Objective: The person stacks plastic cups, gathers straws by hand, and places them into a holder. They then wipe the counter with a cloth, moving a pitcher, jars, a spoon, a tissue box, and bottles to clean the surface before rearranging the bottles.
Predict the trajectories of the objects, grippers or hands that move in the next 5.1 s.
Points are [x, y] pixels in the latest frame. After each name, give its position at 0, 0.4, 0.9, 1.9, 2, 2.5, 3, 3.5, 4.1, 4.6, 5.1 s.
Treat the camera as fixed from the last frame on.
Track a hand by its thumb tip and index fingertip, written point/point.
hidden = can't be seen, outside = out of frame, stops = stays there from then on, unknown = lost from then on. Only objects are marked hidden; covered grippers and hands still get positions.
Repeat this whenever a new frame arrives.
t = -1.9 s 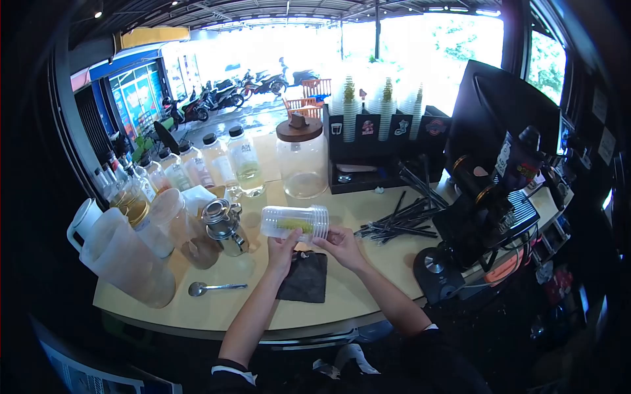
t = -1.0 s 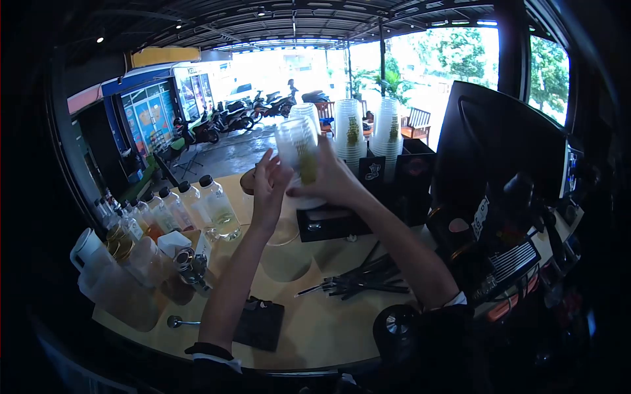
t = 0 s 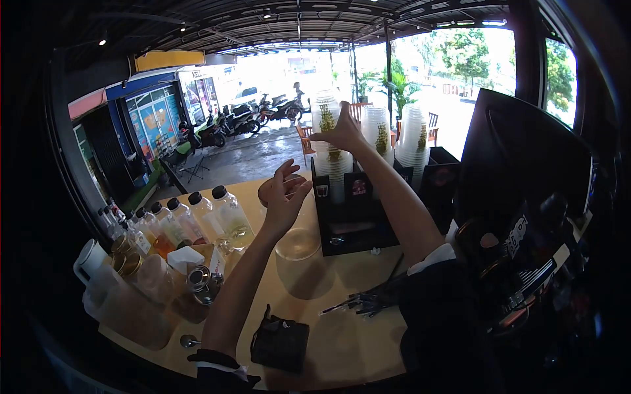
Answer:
stack of clear plastic cups: [326, 116] [328, 123] [329, 133] stops
bundle of black wrapped straws: [376, 300] [376, 300] [376, 300] [392, 288] [392, 287] [372, 239] [353, 231] [310, 223] [298, 240] [333, 291] [325, 284]
left hand: [309, 181]/[291, 158] [315, 191]/[298, 170] [338, 216]/[326, 189] [349, 284]/[345, 270] [346, 283]/[343, 269] [321, 250]/[308, 232] [370, 261]/[338, 214] [332, 223]/[330, 222] [326, 247]/[318, 255] [347, 291]/[339, 290] [342, 275]/[332, 278]
right hand: [311, 137]/[343, 99] [315, 145]/[345, 113] [334, 165]/[352, 129] [393, 289]/[381, 284] [393, 288]/[382, 283] [370, 245]/[366, 235] [336, 220]/[333, 216] [335, 232]/[338, 205] [358, 253]/[353, 234] [311, 250]/[305, 242] [310, 276]/[312, 230]

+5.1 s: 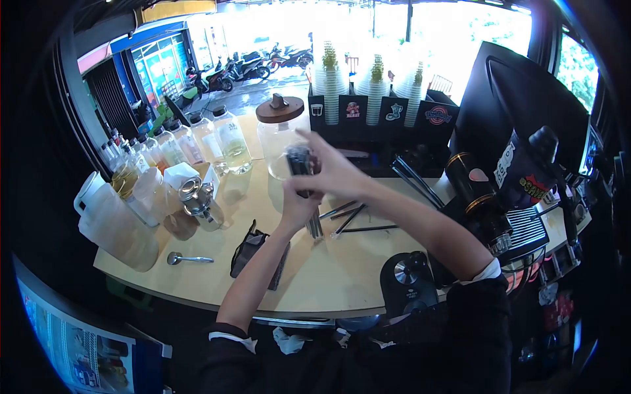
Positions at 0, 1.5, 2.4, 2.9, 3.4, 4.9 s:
bundle of black wrapped straws: [305, 182] [356, 150] [445, 65] [432, 78] hidden hidden
bundle of black wrapped straws: [351, 212] [351, 212] [351, 212] [351, 212] [351, 212] [377, 195]
left hand: [326, 185]/[316, 189] [372, 185]/[365, 188] [388, 129]/[391, 96] [386, 132]/[391, 101] [388, 136]/[390, 106] [348, 193]/[347, 174]
right hand: [290, 169]/[298, 130] [335, 137]/[335, 139] [438, 38]/[444, 43] [424, 75]/[429, 75] [422, 63]/[434, 59] [390, 176]/[388, 168]

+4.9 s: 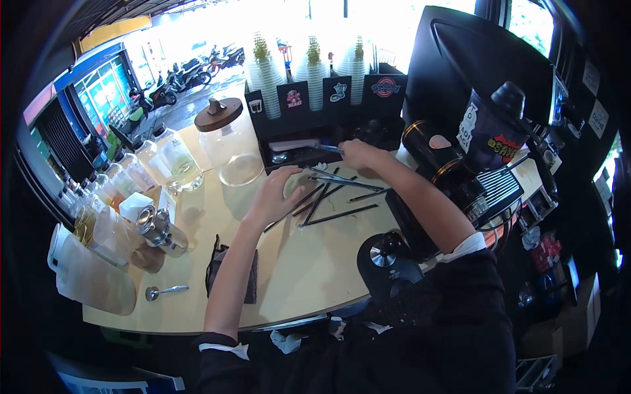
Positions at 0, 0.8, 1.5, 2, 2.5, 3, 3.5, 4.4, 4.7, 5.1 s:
bundle of black wrapped straws: [335, 181] [341, 177] [350, 184] [317, 210] [301, 195] [302, 202] [297, 199] [284, 203] [289, 190] [284, 133]
left hand: [303, 188]/[299, 168] [273, 208]/[272, 194] [264, 206]/[262, 191] [240, 201]/[233, 190] [228, 199]/[219, 189] [228, 198]/[219, 189] [223, 198]/[215, 190] [217, 197]/[209, 190] [218, 197]/[210, 190] [264, 184]/[244, 165]
right hand: [345, 159]/[342, 151] [345, 170]/[340, 167] [357, 187]/[352, 183] [325, 219]/[318, 215] [297, 200]/[290, 201] [303, 206]/[298, 207] [294, 202]/[290, 204] [279, 208]/[277, 207] [279, 193]/[278, 191] [248, 119]/[264, 130]

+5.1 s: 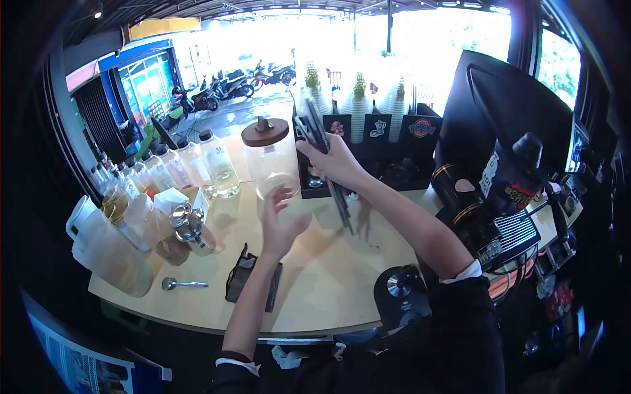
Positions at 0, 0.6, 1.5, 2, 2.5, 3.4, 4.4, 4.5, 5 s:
bundle of black wrapped straws: [325, 161] [328, 188] [314, 213] [324, 205] [322, 183] [424, 65] [417, 93] [415, 91] hidden
left hand: [302, 204]/[286, 184] [339, 205]/[330, 222] [331, 199]/[324, 207] [339, 211]/[334, 224] [342, 198]/[337, 197] [346, 210]/[339, 205] stops
right hand: [297, 144]/[310, 156] [333, 116]/[343, 89] [312, 178]/[312, 152] [308, 172]/[302, 154] [305, 193]/[303, 177] [419, 48]/[424, 47] [406, 89]/[410, 88] [403, 83]/[408, 84] [408, 71]/[410, 77]

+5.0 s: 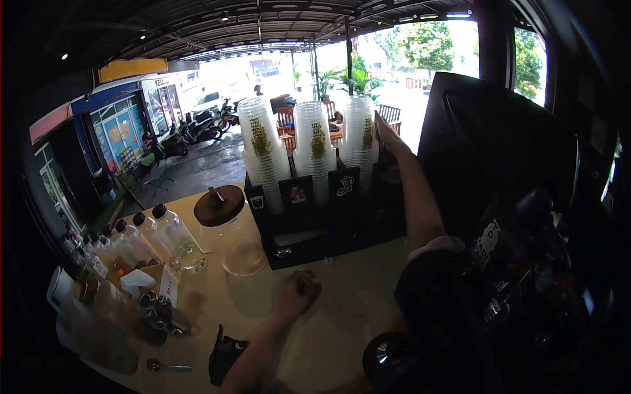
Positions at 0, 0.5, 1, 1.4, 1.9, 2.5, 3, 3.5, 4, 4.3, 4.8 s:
dark gray cloth: [227, 358] [227, 358] [227, 358] [237, 365] [238, 357] [243, 352] [236, 364] [249, 372] stops
clear plastic canister of brown powder: [126, 315] [126, 315] [126, 315] [126, 315] [126, 315] [126, 315] [126, 315] [126, 315] [130, 316] [177, 302] [299, 268]
steel cup with coffee dripper: [163, 313] [163, 313] [163, 313] [163, 313] [163, 313] [163, 313] [163, 313] [163, 313] [176, 317] [243, 299] [357, 277]
left hand: [318, 283]/[311, 276] [316, 284]/[310, 275] [297, 327]/[291, 308] [195, 374]/[186, 360] [163, 364]/[155, 356] [169, 370]/[161, 362] [211, 376]/[210, 352] [131, 339]/[111, 331] [151, 325]/[123, 309] [201, 320]/[168, 295] [321, 290]/[280, 260]
right hand: [374, 107]/[375, 111] [380, 99]/[395, 100] [289, 146]/[292, 115] [213, 372]/[211, 343] [199, 360]/[198, 341] [240, 372]/[244, 367] [213, 378]/[209, 373] [177, 337]/[183, 322] [191, 322]/[194, 329] [261, 311]/[261, 319] [366, 288]/[363, 292]

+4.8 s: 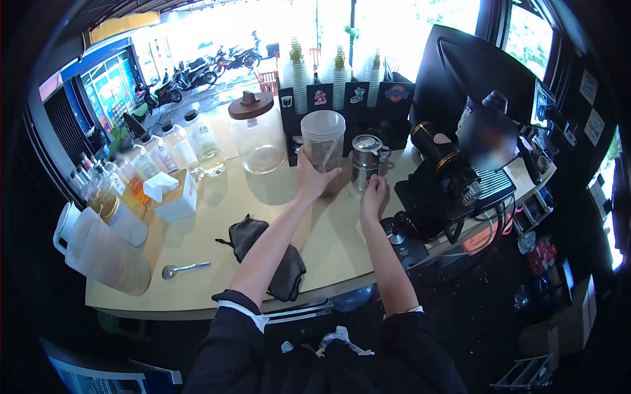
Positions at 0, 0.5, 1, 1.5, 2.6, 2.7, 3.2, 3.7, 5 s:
dark gray cloth: [268, 256] [268, 256] [268, 256] [268, 256] [268, 256] [269, 256] [293, 225] [302, 223] [220, 323]
clear plastic canister of brown powder: [321, 150] [340, 142] stops
white tissue box with wooden lid: [174, 197] [174, 197] [169, 198] [206, 184] [354, 195] stops
left hand: [340, 167]/[305, 144] [341, 177]/[307, 149] [186, 197]/[142, 204] [217, 196]/[174, 182] [267, 218]/[253, 192] [257, 228]/[242, 206] [243, 222]/[239, 202] [189, 258]/[183, 240] [216, 328]/[204, 309]
right hand: [374, 172]/[371, 177] [373, 176]/[387, 169] [236, 212]/[235, 195] [280, 222]/[281, 207] [303, 248]/[304, 227] [277, 267]/[272, 253] [309, 201]/[307, 194] [280, 240]/[278, 217] [224, 320]/[204, 307]

